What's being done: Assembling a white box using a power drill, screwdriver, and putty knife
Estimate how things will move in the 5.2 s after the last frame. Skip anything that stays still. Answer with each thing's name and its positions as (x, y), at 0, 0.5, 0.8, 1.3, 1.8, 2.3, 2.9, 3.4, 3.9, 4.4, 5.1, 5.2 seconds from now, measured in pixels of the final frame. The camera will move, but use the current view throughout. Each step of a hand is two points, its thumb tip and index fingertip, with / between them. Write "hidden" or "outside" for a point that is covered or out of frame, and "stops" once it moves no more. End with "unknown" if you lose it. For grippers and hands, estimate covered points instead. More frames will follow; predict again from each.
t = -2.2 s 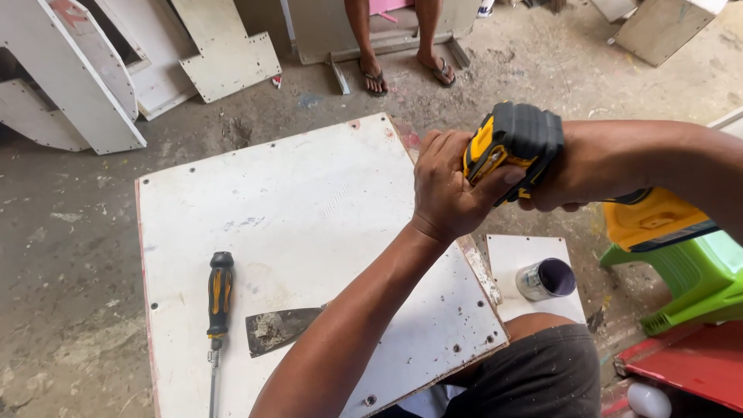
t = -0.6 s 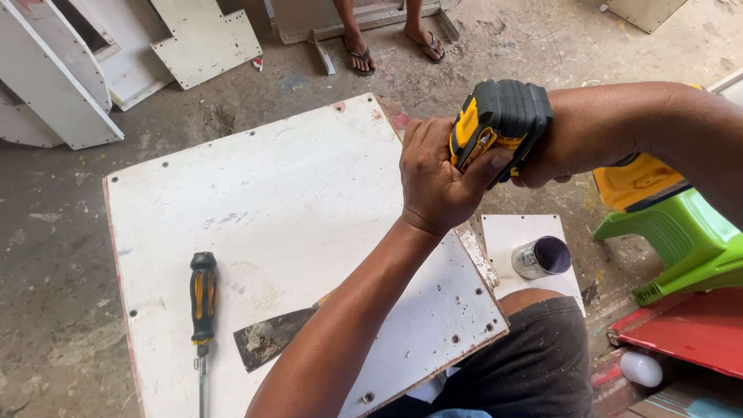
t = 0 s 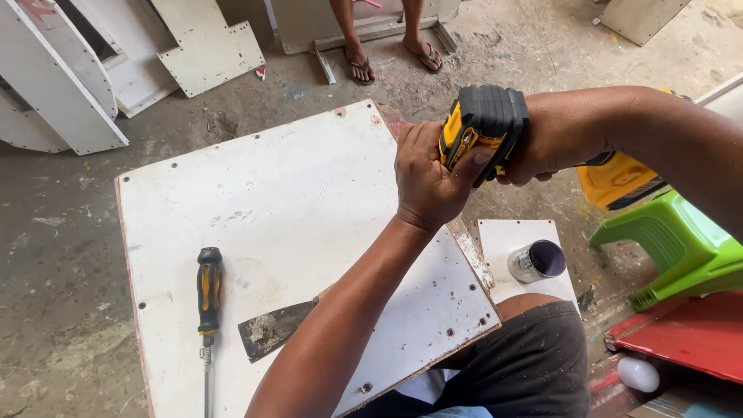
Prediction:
yellow and black cordless drill: (485, 134) (486, 134) (505, 103) (715, 115) (554, 135) (537, 144) (525, 87) (428, 16) (417, 21) (413, 8) (402, 14) (405, 14)
left hand: (485, 153)/(455, 145) (487, 155)/(461, 139) (398, 91)/(435, 90) (367, 120)/(363, 98) (385, 105)/(377, 106) (389, 104)/(383, 100) (388, 95)/(397, 93) (375, 111)/(386, 101) (378, 111)/(386, 100) outside/(397, 12) outside/(383, 29) outside/(387, 27)
right hand: (518, 180)/(516, 178) (514, 181)/(507, 177) (540, 161)/(516, 144) (651, 169)/(657, 121) (519, 180)/(523, 157) (506, 185)/(506, 165) (499, 144)/(499, 115) (448, 70)/(435, 65) (443, 73)/(430, 60) (420, 72)/(413, 68) (420, 75)/(414, 67) (423, 77)/(415, 73)

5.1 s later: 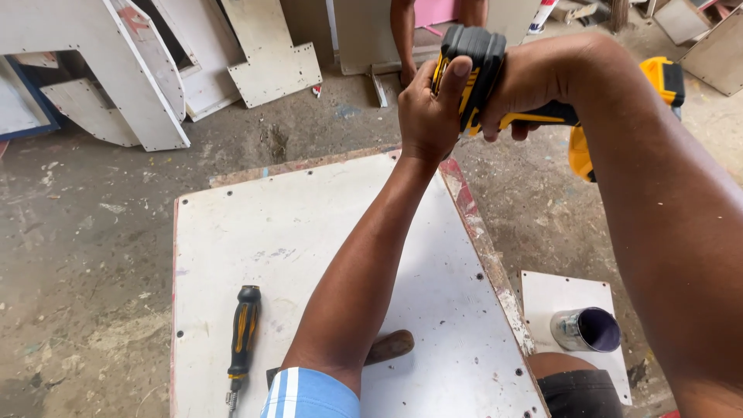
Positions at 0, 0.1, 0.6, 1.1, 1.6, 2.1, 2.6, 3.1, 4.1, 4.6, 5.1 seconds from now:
yellow and black cordless drill: (476, 79) (472, 80) (463, 101) (454, 104) (450, 103) (446, 98) (719, 93) (510, 253) (516, 396) stops
black and yellow screwdriver: (243, 341) (243, 341) (243, 341) (243, 341) (243, 341) (243, 341) (243, 341) (243, 341) (243, 341) (171, 354) outside
putty knife with wooden handle: (384, 347) (384, 347) (384, 347) (384, 347) (384, 347) (384, 347) (384, 347) (384, 347) (384, 347) (334, 375) (553, 377)
white wooden box: (346, 296) (346, 296) (346, 296) (346, 296) (346, 296) (346, 296) (340, 300) (332, 303) (351, 355) (351, 355) (357, 356)
left hand: (460, 62)/(453, 90) (461, 64)/(456, 87) (461, 73)/(453, 93) (461, 71)/(456, 80) (470, 76)/(461, 85) (448, 72)/(441, 89) (443, 172)/(400, 127) (414, 139)/(396, 149) (293, 321)/(264, 275) (165, 345)/(162, 312) outside
right hand: (486, 139)/(479, 129) (488, 141)/(480, 134) (490, 142)/(484, 131) (491, 132)/(480, 125) (495, 140)/(489, 133) (483, 130)/(475, 122) (612, 115)/(623, 81) (470, 248)/(482, 241) (552, 308)/(553, 283) (371, 415)/(356, 347) (523, 371)/(549, 409)

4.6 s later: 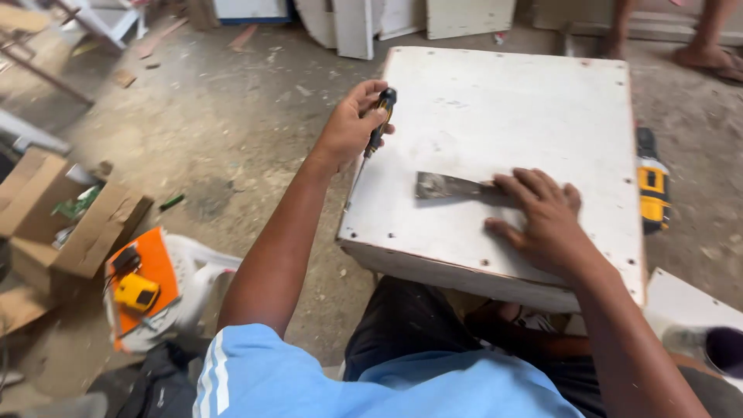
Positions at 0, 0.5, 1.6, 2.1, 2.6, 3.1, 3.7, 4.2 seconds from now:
black and yellow screwdriver: (378, 123) (333, 202) (258, 165) (291, 244) (299, 201) (320, 141) (260, 179) (663, 220)
putty knife with wooden handle: (470, 189) (673, 240) (477, 274) (635, 92) (620, 120) (637, 242) (419, 187) (419, 187)
white wooden box: (499, 168) (500, 171) (405, 161) (400, 169) (413, 161) (449, 155) (457, 150) (457, 150)
left hand: (383, 109)/(387, 90) (395, 237)/(341, 172) (276, 133)/(269, 139) (299, 234)/(293, 229) (339, 199)/(317, 195) (343, 154)/(344, 140) (262, 169)/(261, 146) (651, 258)/(655, 194)
right hand: (487, 224)/(494, 178) (643, 235)/(652, 276) (457, 306)/(466, 298) (602, 101)/(599, 117) (582, 154)/(592, 158) (583, 265)/(592, 254) (477, 199)/(490, 173) (685, 220)/(685, 174)

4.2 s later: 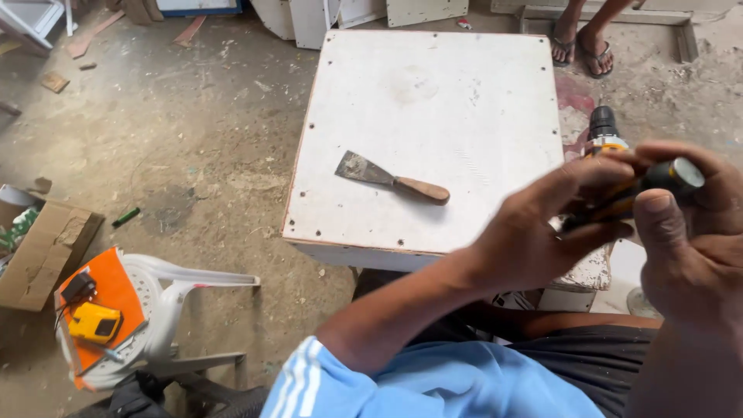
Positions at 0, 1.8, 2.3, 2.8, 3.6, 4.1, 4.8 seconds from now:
black and yellow screwdriver: (633, 197) hidden (653, 225) (606, 253) (526, 278) (532, 286) (552, 243)
white wooden box: (430, 142) (430, 142) (430, 142) (434, 133) (435, 102) (400, 135) (398, 130)
left hand: (625, 236)/(626, 173) (434, 289)/(424, 236) (326, 257)/(302, 226) (288, 226)/(286, 221) (258, 191)/(256, 188) (249, 191)/(235, 184) (255, 188)/(247, 180)

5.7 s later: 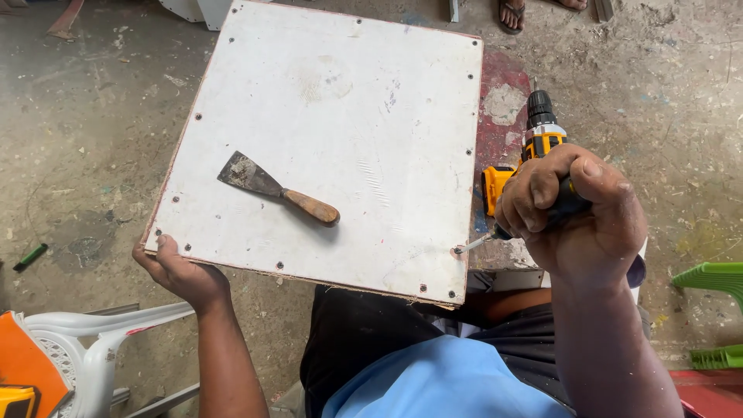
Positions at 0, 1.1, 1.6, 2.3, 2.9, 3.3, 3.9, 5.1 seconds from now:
black and yellow screwdriver: (551, 207) (583, 19) (545, 26) (502, 119) (520, 251) (449, 244) (497, 218) (582, 296)
white wooden box: (329, 151) (325, 157) (326, 160) (334, 165) (330, 156) (319, 156) (304, 177) (337, 164)
left hand: (163, 242)/(151, 233) (166, 244)/(144, 242) (165, 247)/(150, 245) (170, 246)/(152, 238) (169, 240)/(170, 249) (144, 207)/(136, 203) (76, 164)/(82, 163) (185, 197)/(182, 166)
right hand: (582, 170)/(546, 203) outside outside (471, 118)/(481, 115) (472, 192)/(473, 187) (423, 244)/(432, 242) (449, 219)/(458, 201) (553, 263)/(534, 249)

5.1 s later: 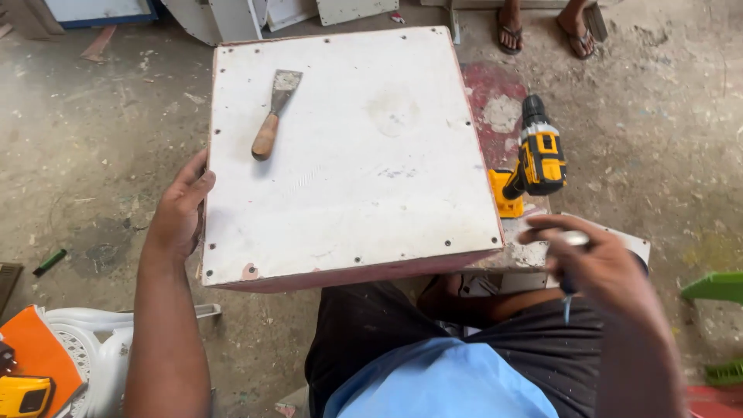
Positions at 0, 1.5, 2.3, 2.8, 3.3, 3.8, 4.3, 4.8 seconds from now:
black and yellow screwdriver: (571, 265) hidden (481, 184) (496, 187) (504, 165) (494, 191) (484, 215) (462, 213)
left hand: (211, 175)/(208, 151) (450, 239)/(455, 240) (459, 243)/(459, 240) (448, 241)/(449, 240) (447, 234)/(444, 243) (461, 241)/(457, 232) (460, 241)/(464, 232) (464, 234)/(456, 237)
right hand: (544, 235)/(527, 226) (482, 153)/(476, 203) (438, 185)/(456, 186) (474, 193)/(469, 169) (478, 173)/(482, 146) (480, 161)/(485, 153) (502, 181)/(487, 169) (477, 156)/(481, 145)

